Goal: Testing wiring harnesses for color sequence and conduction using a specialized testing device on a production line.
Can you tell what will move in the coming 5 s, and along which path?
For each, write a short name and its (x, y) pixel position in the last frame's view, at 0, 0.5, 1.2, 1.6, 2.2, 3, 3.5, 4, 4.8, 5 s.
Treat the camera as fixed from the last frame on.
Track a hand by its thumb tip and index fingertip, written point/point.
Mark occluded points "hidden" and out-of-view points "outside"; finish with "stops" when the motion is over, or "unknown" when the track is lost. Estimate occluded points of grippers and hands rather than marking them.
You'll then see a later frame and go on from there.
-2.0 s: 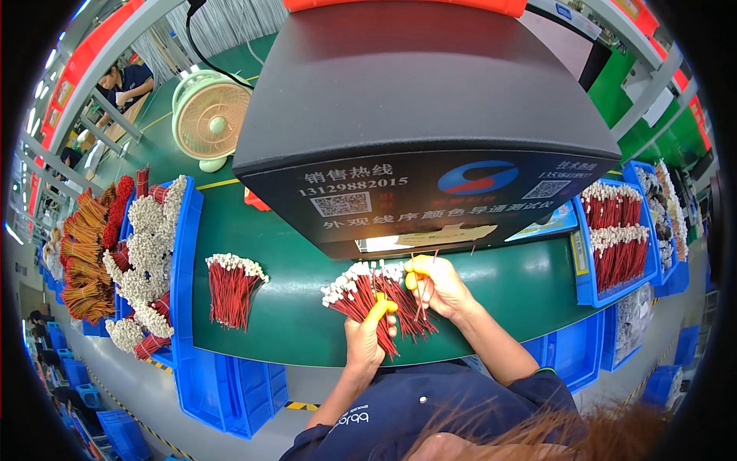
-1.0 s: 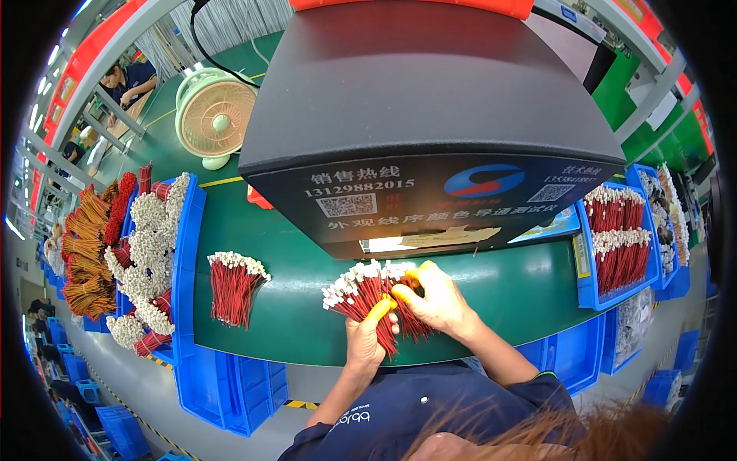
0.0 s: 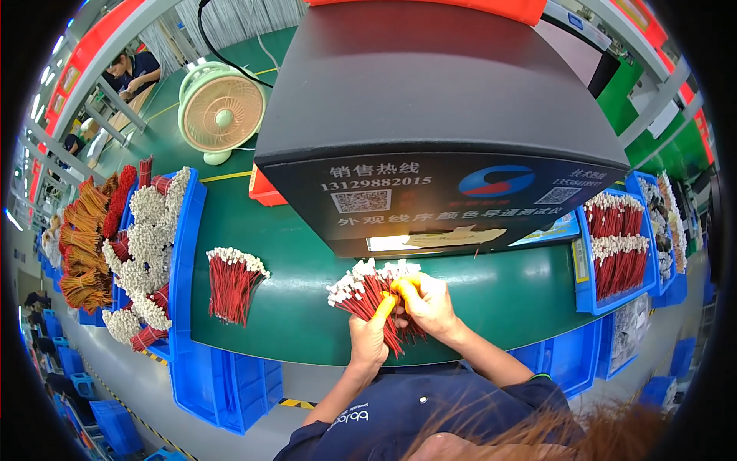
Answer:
bundle of red wires with white connectors: (365, 302) (360, 301) (358, 304) (363, 305) (361, 299) (327, 311) (347, 299) (352, 299) (358, 299) (366, 302)
single red wire with white connector: hidden hidden hidden hidden hidden hidden (367, 285) (411, 287) hidden hidden
left hand: (389, 298)/(387, 291) (382, 299)/(381, 293) (382, 301)/(380, 294) (385, 296)/(385, 290) (375, 303)/(377, 293) (343, 307)/(346, 302) (366, 298)/(366, 293) (372, 299)/(372, 296) (381, 296)/(379, 293) (387, 297)/(389, 291)
right hand: (399, 284)/(395, 290) (405, 277)/(409, 278) (406, 271)/(405, 285) (405, 276)/(400, 290) (396, 288)/(394, 282) (426, 257)/(417, 269) (423, 270)/(419, 275) (413, 259)/(406, 271) (403, 270)/(404, 277) (396, 283)/(397, 282)

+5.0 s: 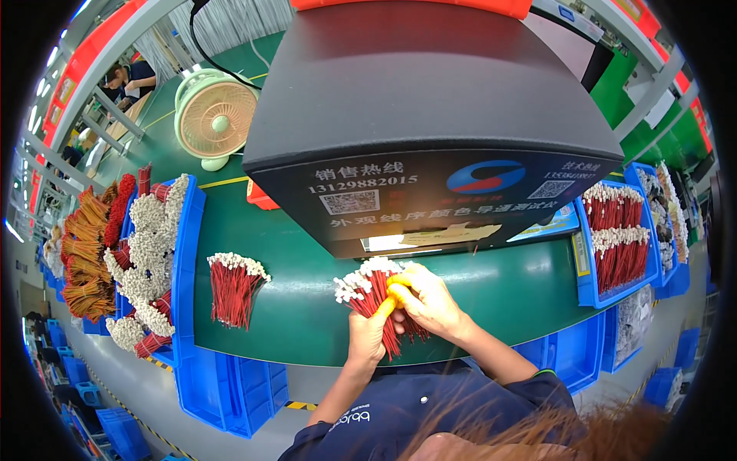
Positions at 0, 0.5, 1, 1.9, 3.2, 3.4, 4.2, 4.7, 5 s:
bundle of red wires with white connectors: (368, 302) (351, 300) (357, 300) (366, 302) (359, 300) (370, 301) (362, 301) stops
left hand: (389, 297)/(391, 291) (369, 300)/(370, 294) (374, 298)/(376, 293) (382, 304)/(385, 296) (375, 299)/(378, 293) (387, 299)/(388, 288) (381, 301)/(380, 294) stops
right hand: (397, 282)/(399, 282) (418, 260)/(414, 277) (401, 282)/(405, 274) (391, 288)/(388, 287) (400, 285)/(401, 273) (391, 291)/(388, 295) (400, 285)/(401, 277) (418, 251)/(411, 259) (420, 250)/(410, 260)

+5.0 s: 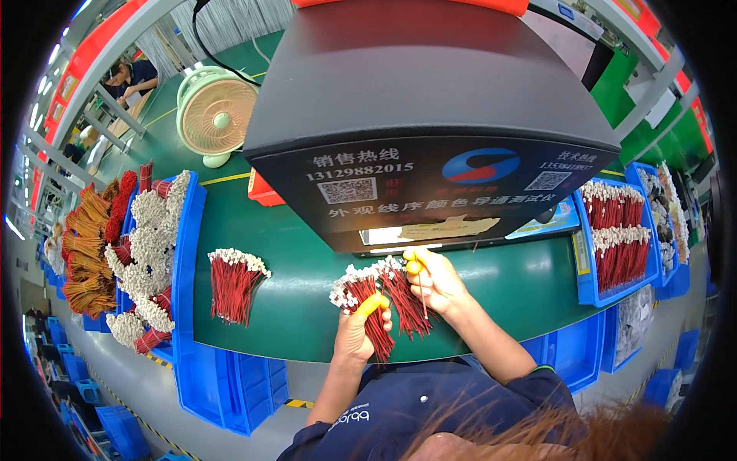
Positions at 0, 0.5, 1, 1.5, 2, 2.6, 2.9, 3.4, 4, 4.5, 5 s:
bundle of red wires with white connectors: (363, 302) (373, 301) (371, 300) (372, 336) (329, 293) (353, 293) (356, 294) (360, 294) (363, 294) (356, 298) (365, 298)
single red wire with white connector: hidden hidden hidden (421, 285) (427, 270) hidden hidden hidden hidden hidden hidden
single red wire with white connector: hidden hidden hidden hidden (351, 287) (420, 289) (422, 290) hidden hidden hidden hidden
left hand: (376, 300)/(376, 292) (389, 296)/(387, 284) (388, 295)/(386, 285) (392, 351)/(396, 343) (349, 302)/(349, 297) (377, 302)/(376, 298) (377, 300)/(377, 293) (384, 299)/(382, 292) (387, 296)/(385, 288) (379, 300)/(378, 291) (386, 298)/(388, 290)
right hand: (418, 247)/(409, 257) (398, 278)/(391, 287) (390, 284)/(386, 289) (414, 250)/(410, 262) (421, 270)/(430, 270) (417, 258)/(413, 275) (415, 261)/(410, 274) (410, 259)/(407, 274) (404, 272)/(399, 284) (418, 258)/(420, 274) (399, 271)/(397, 276)

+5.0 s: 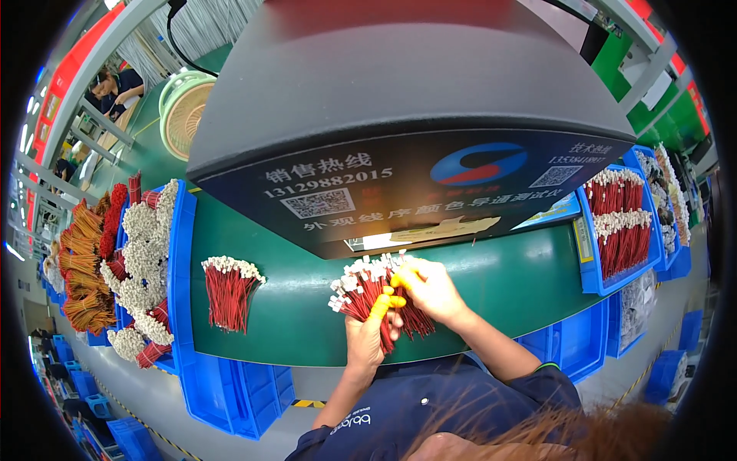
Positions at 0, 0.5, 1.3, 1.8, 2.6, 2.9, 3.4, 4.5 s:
right hand: (396, 270)/(395, 275) (415, 255)/(411, 265) (389, 289)/(387, 294) (415, 246)/(408, 263) (409, 262)/(404, 275) (391, 283)/(387, 288) (409, 257)/(407, 266) (405, 257)/(406, 273)

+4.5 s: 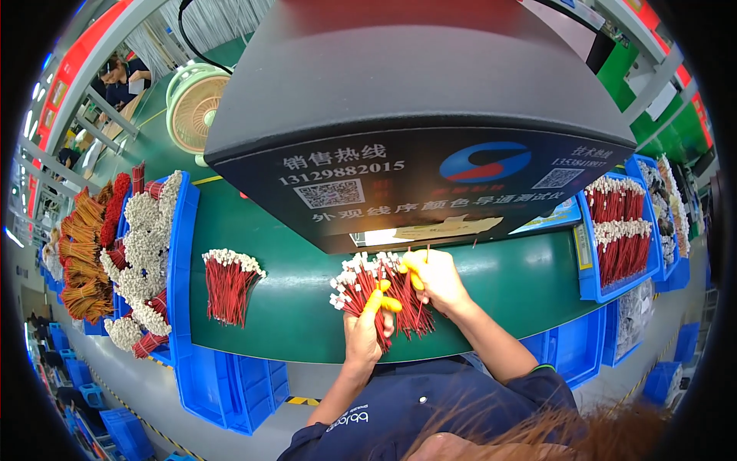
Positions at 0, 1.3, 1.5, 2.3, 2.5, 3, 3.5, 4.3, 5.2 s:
left hand: (375, 294)/(382, 286) (385, 296)/(383, 286) (388, 297)/(387, 289) (369, 297)/(365, 291) (373, 298)/(369, 292) (385, 295)/(385, 288) (380, 296)/(380, 290) stops
right hand: (405, 257)/(405, 273) (387, 290)/(384, 294) (392, 273)/(390, 284) (408, 263)/(402, 281) (409, 260)/(403, 274) (404, 270)/(400, 281) (405, 273)/(410, 267) (395, 274)/(394, 282) (400, 278)/(405, 276)

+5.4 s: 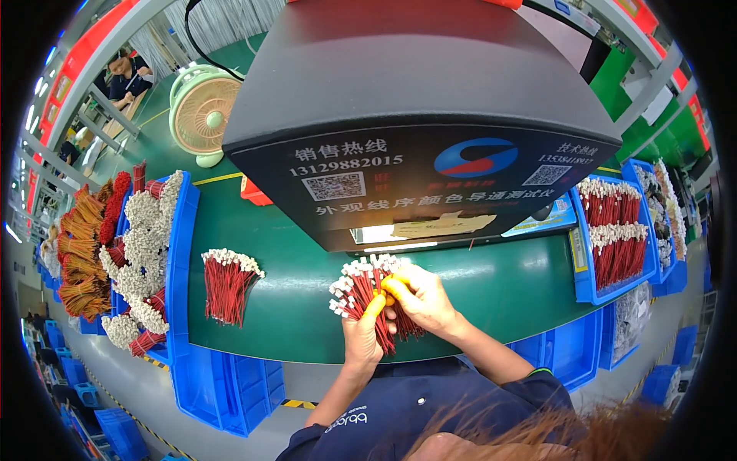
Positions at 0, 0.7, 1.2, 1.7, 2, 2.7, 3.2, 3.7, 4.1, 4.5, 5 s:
right hand: (394, 279)/(391, 286) (384, 289)/(384, 291) (411, 250)/(409, 266) (388, 289)/(387, 286) (411, 248)/(404, 266) (403, 268)/(403, 282) (401, 273)/(406, 277) (413, 257)/(404, 269) (386, 290)/(382, 289) (397, 276)/(392, 285) (401, 269)/(408, 274)

